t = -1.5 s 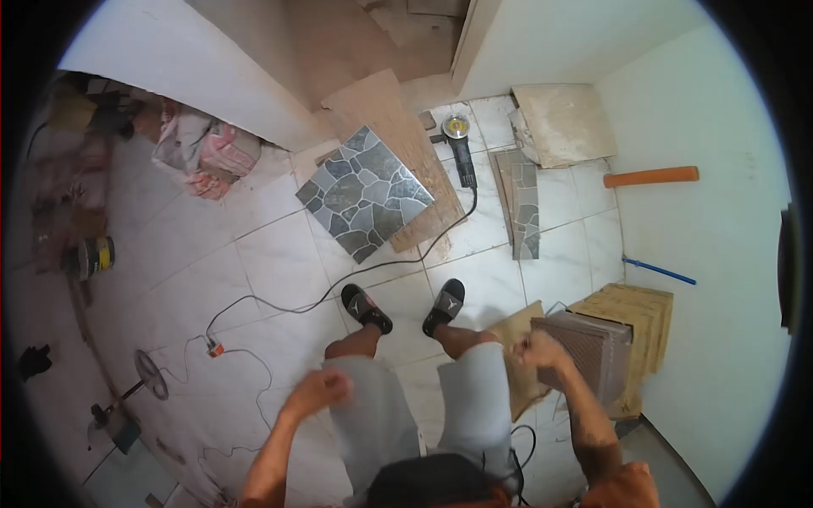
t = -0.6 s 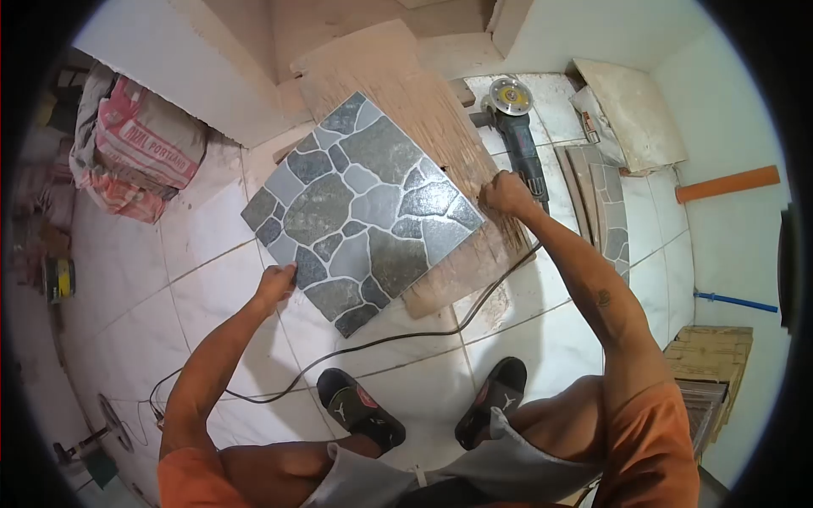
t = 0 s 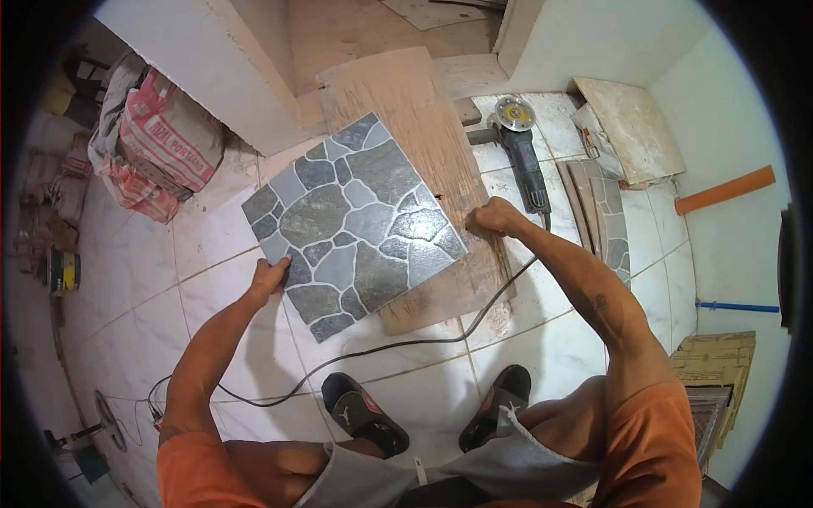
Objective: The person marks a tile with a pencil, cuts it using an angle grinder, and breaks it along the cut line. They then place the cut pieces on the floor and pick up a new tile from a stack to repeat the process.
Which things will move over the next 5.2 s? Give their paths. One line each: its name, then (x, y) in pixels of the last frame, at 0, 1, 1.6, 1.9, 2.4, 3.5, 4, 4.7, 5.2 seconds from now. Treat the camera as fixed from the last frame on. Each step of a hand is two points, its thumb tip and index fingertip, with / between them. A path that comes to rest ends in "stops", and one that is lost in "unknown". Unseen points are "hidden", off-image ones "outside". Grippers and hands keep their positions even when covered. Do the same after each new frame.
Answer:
grey stone-pattern tile: (352, 225) (338, 225) (366, 177) (401, 184) (415, 228) (405, 165) (416, 159) (431, 155) (445, 156)
corded angle grinder: (521, 155) (521, 155) (521, 155) (521, 155) (521, 155) (521, 155) (521, 155) (536, 134) (540, 136)
left hand: (290, 255)/(279, 267) (262, 237)/(252, 237) (305, 149)/(290, 119) (360, 154)/(353, 96) (383, 211)/(391, 166) (315, 173)/(317, 181) (334, 170)/(331, 173) (344, 202)/(338, 215) (362, 272)/(357, 287)
right hand: (470, 224)/(485, 225) (431, 200)/(444, 203) (478, 111)/(490, 112) (557, 60)/(537, 39) (526, 120)/(507, 140) (475, 113)/(475, 125) (480, 123)/(482, 132) (542, 149)/(558, 141) (535, 153)/(557, 148)

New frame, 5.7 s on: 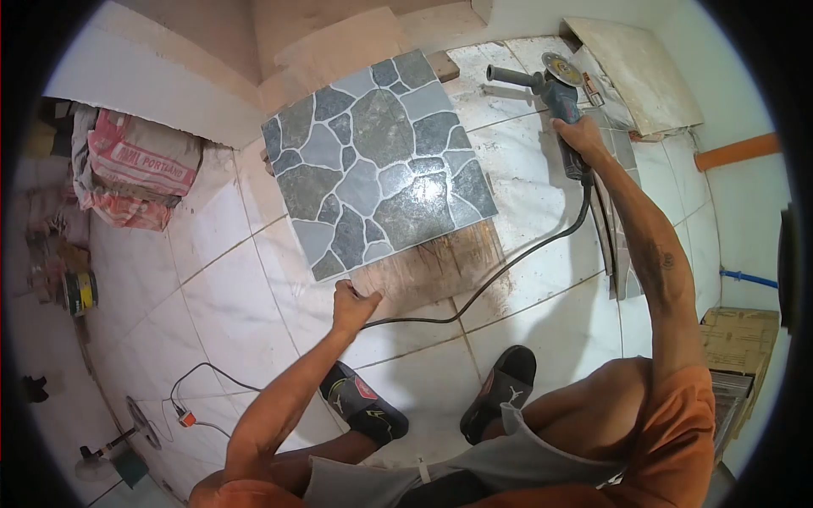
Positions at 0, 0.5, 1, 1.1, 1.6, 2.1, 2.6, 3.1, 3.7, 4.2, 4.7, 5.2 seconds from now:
grey stone-pattern tile: (377, 163) (367, 177) (358, 162) stops
corded angle grinder: (564, 112) (558, 109) (542, 128) (543, 134) (525, 133) (442, 160) (372, 191) (332, 197) (335, 155) (347, 96) (351, 82) (347, 85)
left hand: (379, 289)/(356, 287) (384, 289)/(359, 284) (399, 260)/(382, 243) (399, 257)/(382, 239) (401, 251)/(387, 232) (410, 171)/(376, 123) (351, 206)/(321, 171) (304, 206)/(279, 176) (353, 146)/(353, 153) (368, 89)/(364, 98) stops
right hand: (552, 122)/(571, 135) (547, 114)/(561, 138) (535, 143)/(553, 164) (537, 151)/(553, 171) (524, 155)/(541, 168) (450, 174)/(455, 190) (374, 220)/(393, 222) (328, 240)/(349, 230) (340, 201)/(352, 195) (350, 146)/(384, 129) (350, 129)/(381, 119) (347, 131)/(379, 121)

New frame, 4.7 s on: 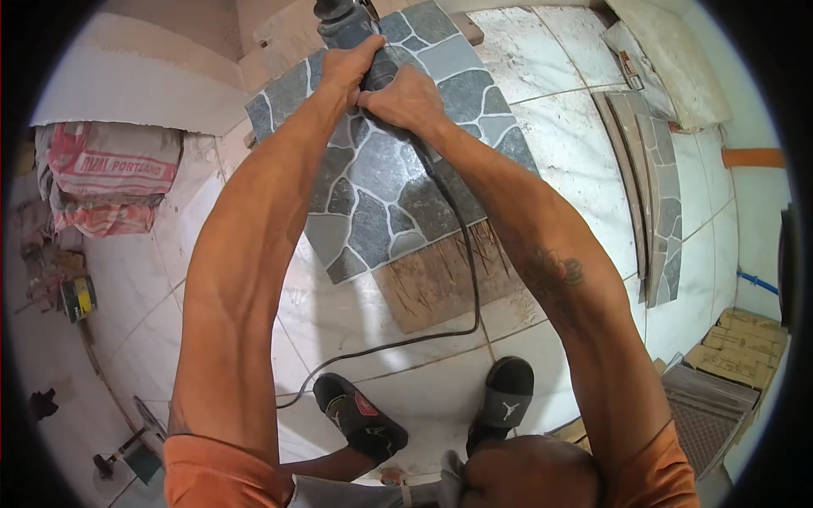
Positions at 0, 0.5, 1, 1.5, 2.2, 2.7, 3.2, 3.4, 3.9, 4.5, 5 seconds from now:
corded angle grinder: (358, 41) (353, 44) (353, 44) (354, 45) (357, 57) (362, 66) (366, 76) (369, 80) (374, 89) (381, 101) (387, 114)
left hand: (385, 39)/(376, 53) (381, 42)/(374, 55) (382, 43)/(372, 58) (380, 46)/(371, 59) (383, 58)/(376, 70) (388, 65)/(380, 76) (395, 74)/(387, 85) (396, 79)/(388, 90) (401, 90)/(395, 99) (408, 101)/(400, 109) (412, 115)/(404, 124)
right hand: (360, 100)/(399, 87) (356, 103)/(396, 89) (355, 103)/(396, 91) (355, 107)/(392, 99) (356, 118)/(400, 111) (361, 128)/(401, 121) (369, 142)/(413, 125) (370, 147)/(414, 130) (379, 157)/(422, 140) (382, 171)/(430, 155) (389, 187)/(433, 168)

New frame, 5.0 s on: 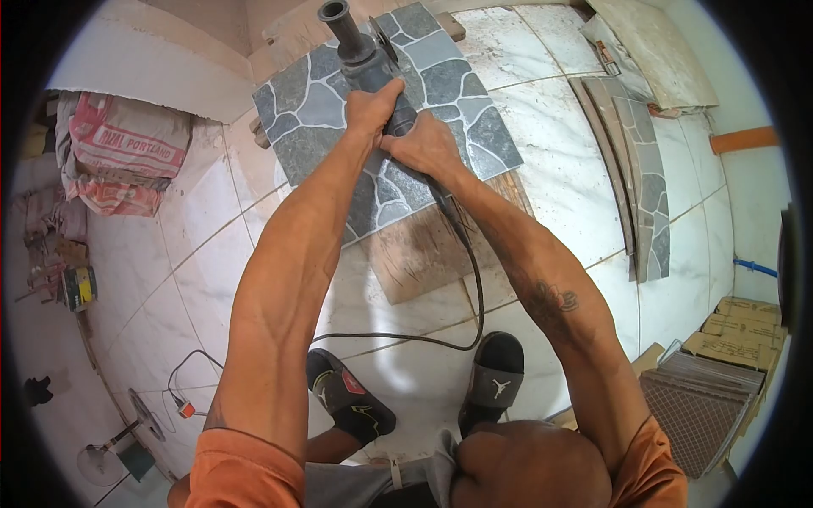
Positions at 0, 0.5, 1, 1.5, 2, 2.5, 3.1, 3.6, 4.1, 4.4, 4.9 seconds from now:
corded angle grinder: (377, 84) (382, 93) (387, 102) (392, 113) (399, 123) (404, 135) (410, 148) (413, 155) (419, 166) (421, 173) (425, 183)
left hand: (399, 86)/(393, 96) (406, 92)/(398, 103) (412, 101)/(406, 113) (417, 114)/(410, 125) (424, 125)/(417, 135) (429, 138)/(423, 148) (435, 152)/(430, 162) (439, 157)/(434, 168) (448, 169)/(439, 178) (448, 175)/(441, 181) (449, 184)/(444, 190)
right hand: (377, 142)/(419, 131) (385, 153)/(424, 138) (391, 163)/(430, 147) (395, 177)/(435, 159) (402, 189)/(441, 172) (408, 203)/(449, 186) (418, 218)/(452, 198) (420, 225)/(456, 208) (425, 237)/(455, 216) (427, 243)/(458, 221) (426, 252)/(465, 229)

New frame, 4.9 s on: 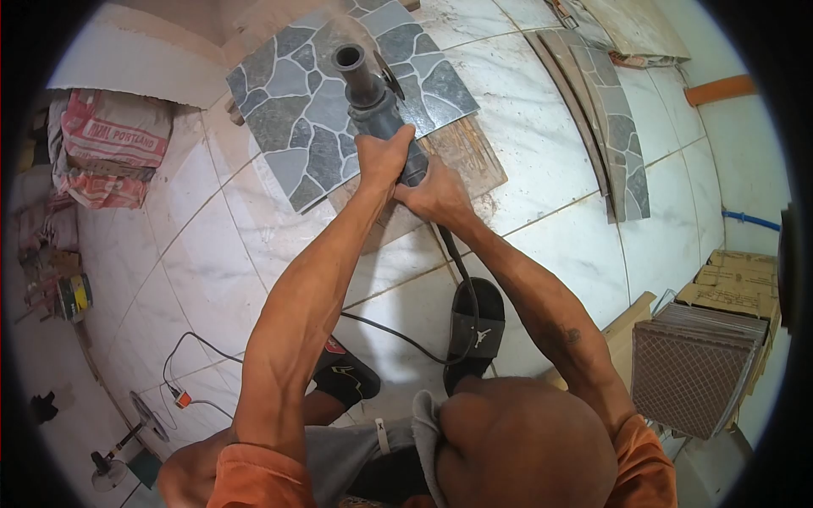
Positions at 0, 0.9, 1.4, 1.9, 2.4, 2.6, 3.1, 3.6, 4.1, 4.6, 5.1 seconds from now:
corded angle grinder: (384, 127) (390, 141) (396, 152) (403, 166) (414, 182) (420, 190) (360, 120) (301, 34) (304, 14) stops
left hand: (407, 126)/(405, 135) (414, 144)/(412, 155) (423, 152)/(420, 164) (431, 169)/(423, 175) (442, 186)/(434, 193) (451, 199)/(438, 200) (390, 126)/(385, 133) (324, 29)/(323, 42) (321, 12)/(321, 24) stops
right hand: (388, 188)/(428, 169) (398, 205)/(435, 190) (411, 215)/(439, 200) (419, 233)/(449, 216) (429, 249)/(459, 233) (436, 260)/(465, 243) (380, 194)/(415, 168) (310, 81)/(346, 65) (309, 56)/(340, 45) (308, 57)/(337, 49) (306, 55)/(336, 52)

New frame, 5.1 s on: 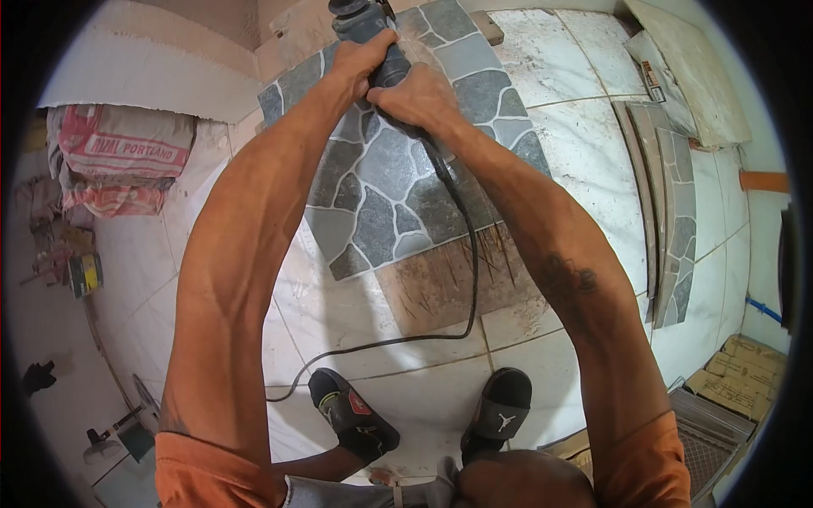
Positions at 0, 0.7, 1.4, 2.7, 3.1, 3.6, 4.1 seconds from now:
corded angle grinder: (368, 36) (373, 42) (381, 58) (398, 95) (403, 106) (407, 116) (411, 128)
left hand: (397, 37)/(387, 47) (400, 45)/(388, 60) (408, 60)/(400, 75) (423, 102)/(415, 112) (430, 112)/(418, 122) (435, 123)/(425, 139) (438, 132)/(427, 147)
right hand: (372, 95)/(409, 92) (377, 108)/(413, 99) (383, 126)/(420, 119) (403, 173)/(442, 157) (405, 181)/(447, 166) (408, 195)/(453, 175) (414, 212)/(456, 188)

